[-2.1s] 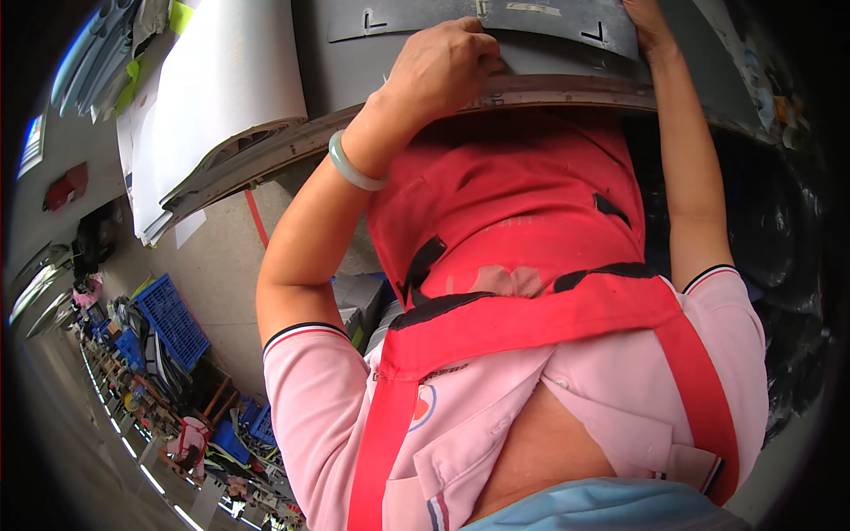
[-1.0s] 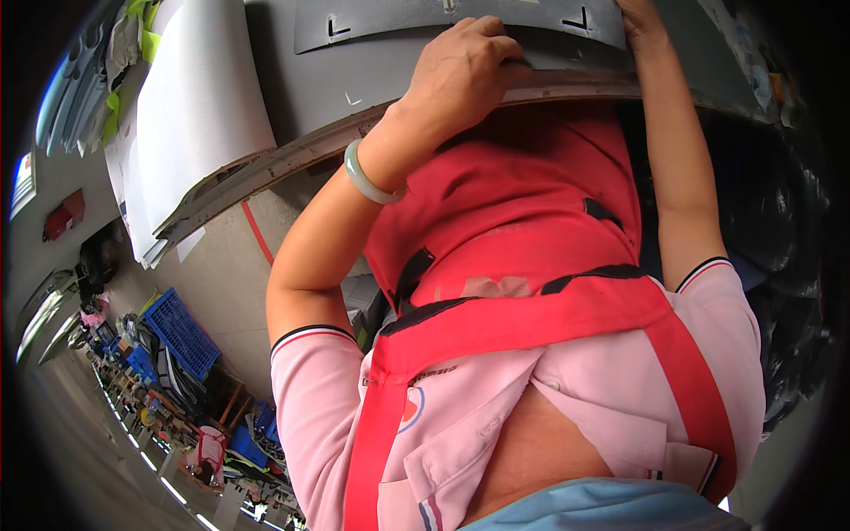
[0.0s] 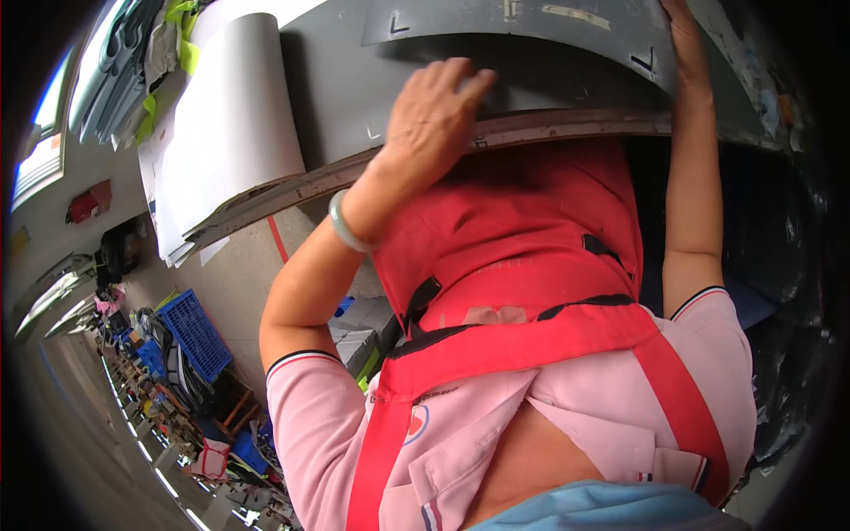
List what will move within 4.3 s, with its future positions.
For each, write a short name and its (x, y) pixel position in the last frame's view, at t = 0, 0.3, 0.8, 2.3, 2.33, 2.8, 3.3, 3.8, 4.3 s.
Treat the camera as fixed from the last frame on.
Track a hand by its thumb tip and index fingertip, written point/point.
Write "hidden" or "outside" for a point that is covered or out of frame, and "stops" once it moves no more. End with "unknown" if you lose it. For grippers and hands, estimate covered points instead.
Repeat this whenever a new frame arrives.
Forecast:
grey slotted template board: (525, 16) outside outside (463, 63) (462, 64) (464, 72) (461, 62) (485, 53) (452, 58)
white tailor's chalk: hidden hidden hidden hidden hidden hidden hidden outside (582, 54)
grey fabric sheet with white backing: (518, 80) (476, 44) (315, 41) (236, 132) stops
left hand: (468, 108)/(494, 76) (687, 74)/(696, 63) (140, 103)/(139, 93) (393, 138)/(385, 126) (393, 139)/(386, 127) (391, 140)/(388, 132) (389, 142)/(385, 134) (461, 97)/(461, 90) (495, 63)/(495, 51)

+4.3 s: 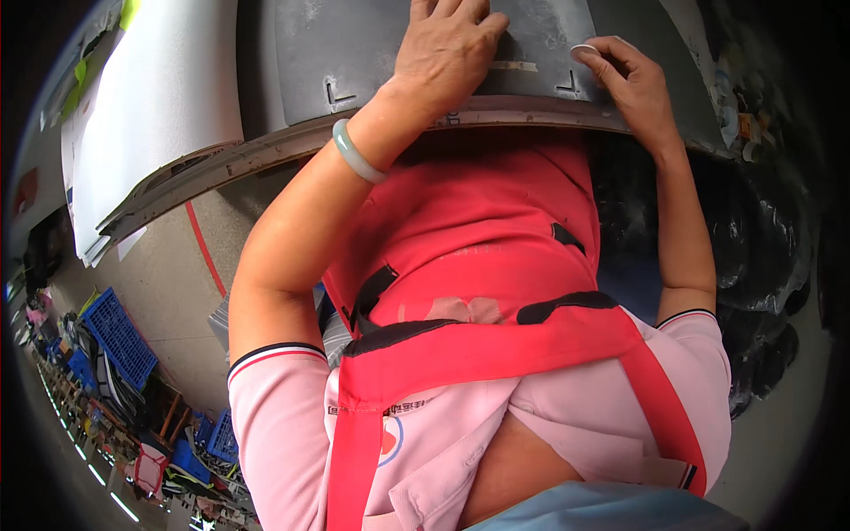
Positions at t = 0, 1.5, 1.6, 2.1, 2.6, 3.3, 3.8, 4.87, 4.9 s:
white tailor's chalk: (583, 49) outside outside outside outside outside outside (365, 78) (366, 76)
left hand: (493, 37)/(496, 25) (497, 43)/(514, 20) (496, 43)/(512, 20) (496, 39)/(515, 18) (510, 46)/(520, 22) (515, 49)/(520, 21) (519, 46)/(523, 17) (530, 50)/(530, 12) (530, 50)/(530, 13)
right hand: (589, 54)/(585, 48) outside outside outside outside outside outside (363, 84)/(374, 62) (364, 83)/(372, 62)

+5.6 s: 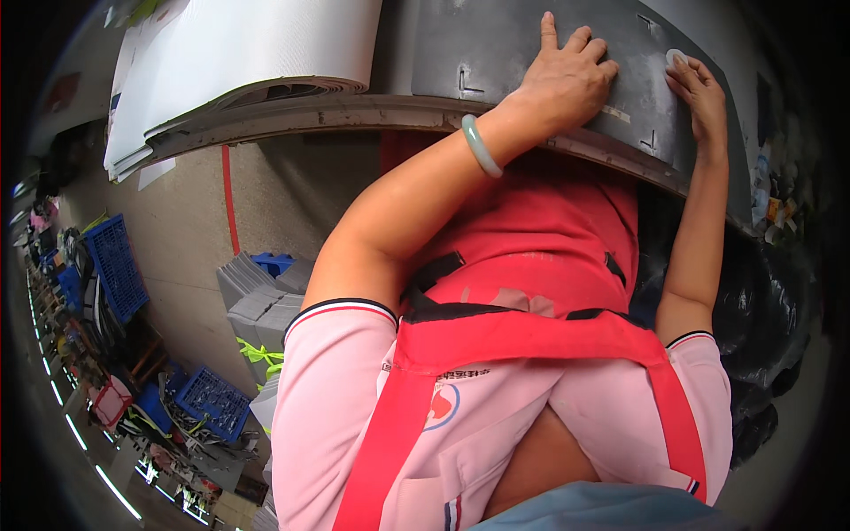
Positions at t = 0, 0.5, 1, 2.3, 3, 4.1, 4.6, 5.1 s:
grey slotted template board: (558, 46) (564, 40) (615, 65) outside (640, 4) (562, 27) (576, 36) (558, 58)
white tailor's chalk: (675, 58) (665, 71) hidden (717, 60) (737, 107) (669, 52) (677, 60) (670, 68)
grey fabric sheet with white backing: (730, 139) (730, 139) (730, 139) (491, 26) (476, 17) (258, 23) (271, 14) (271, 14)
left hand: (604, 80)/(608, 66) (617, 115)/(639, 105) (551, 117)/(556, 95) (639, 116)/(636, 113) outside (146, 97)/(120, 119) (494, 85)/(501, 68) (473, 100)/(479, 82)
right hand: (675, 58)/(671, 55) (671, 77)/(663, 68) (770, 106)/(767, 100) (730, 80)/(706, 62) (734, 104)/(724, 87) (686, 64)/(676, 55) (676, 58)/(670, 59) (670, 65)/(672, 74)

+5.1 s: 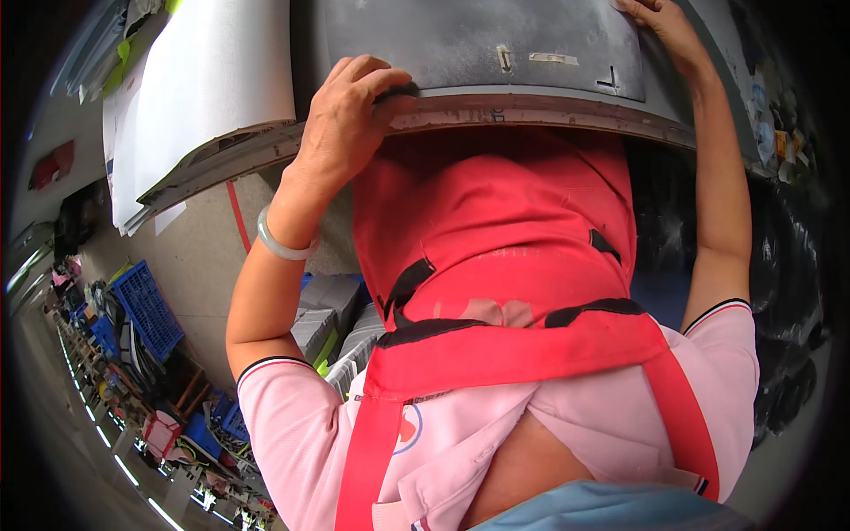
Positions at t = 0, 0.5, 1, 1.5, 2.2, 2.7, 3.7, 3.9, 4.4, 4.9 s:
white tailor's chalk: (618, 4) hidden hidden hidden (638, 6) (608, 89) outside outside outside hidden
left hand: (403, 99)/(404, 80) (401, 99)/(402, 84) (398, 101)/(401, 90) (400, 100)/(400, 89) (526, 37)/(528, 32) (521, 37)/(532, 13) (517, 42)/(535, 21) (513, 42)/(532, 19) (514, 41)/(534, 19) (534, 47)/(541, 22)
right hand: (617, 1)/(623, 10) (618, 5)/(623, 15) (610, 6)/(618, 18) (612, 7)/(619, 20) (637, 13)/(632, 9) (612, 92)/(612, 84) outside outside outside outside

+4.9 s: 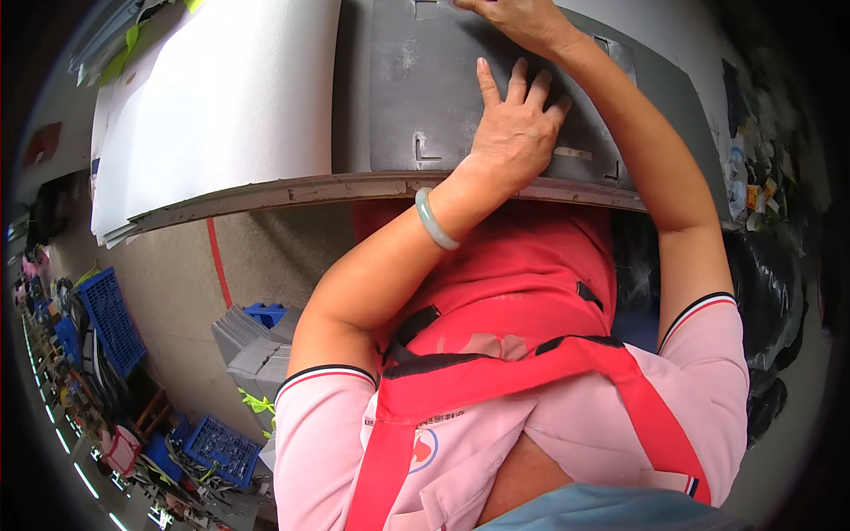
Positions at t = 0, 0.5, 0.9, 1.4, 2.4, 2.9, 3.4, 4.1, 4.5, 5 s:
grey slotted template board: (491, 90) (491, 90) (491, 90) (491, 90) (491, 90) (512, 79) (524, 67) (589, 66) (542, 86) (600, 68)
white tailor's chalk: hidden hidden hidden (442, 134) (560, 55) (633, 76) hidden hidden (701, 129) (696, 139)
grey fabric sheet with white backing: (671, 106) (671, 106) (671, 106) (671, 106) (671, 106) (671, 106) (671, 106) (539, 123) (422, 99) (336, 23)
left hand: (554, 122)/(564, 99) (556, 124)/(569, 100) (556, 122)/(568, 96) (573, 128)/(575, 94) (560, 113)/(558, 84) (554, 114)/(561, 92) (497, 162)/(500, 140) (651, 177)/(659, 174) (646, 115)/(652, 105) unknown
right hand: outside outside outside (435, 128)/(444, 124) (550, 71)/(552, 64) (635, 78)/(627, 76) (646, 59)/(631, 48) (699, 85)/(680, 72) (706, 138)/(691, 114) (691, 137)/(671, 119)

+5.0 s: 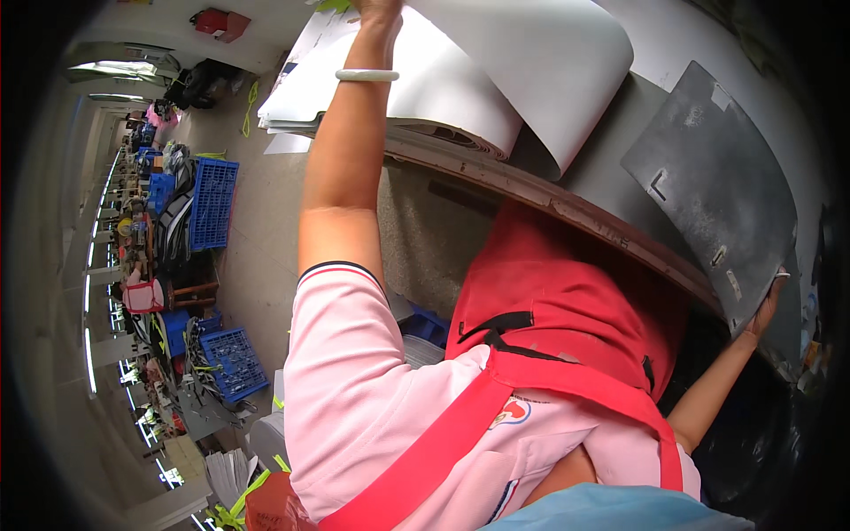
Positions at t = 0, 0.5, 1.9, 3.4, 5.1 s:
grey slotted template board: (724, 186) (680, 178) (650, 188) (643, 177) (643, 177)
white tailor's chalk: (782, 275) (769, 213) hidden (711, 265) (734, 157)
grey fabric sheet with white backing: (538, 66) (411, 80) (458, 76) stops
left hand: outside (290, 94)/(264, 107) (565, 194)/(564, 184) (671, 199)/(688, 184) (663, 200)/(681, 188)
right hand: (778, 272)/(767, 251) (765, 218)/(755, 207) (737, 198)/(736, 203) (710, 268)/(712, 263) (741, 157)/(736, 153)

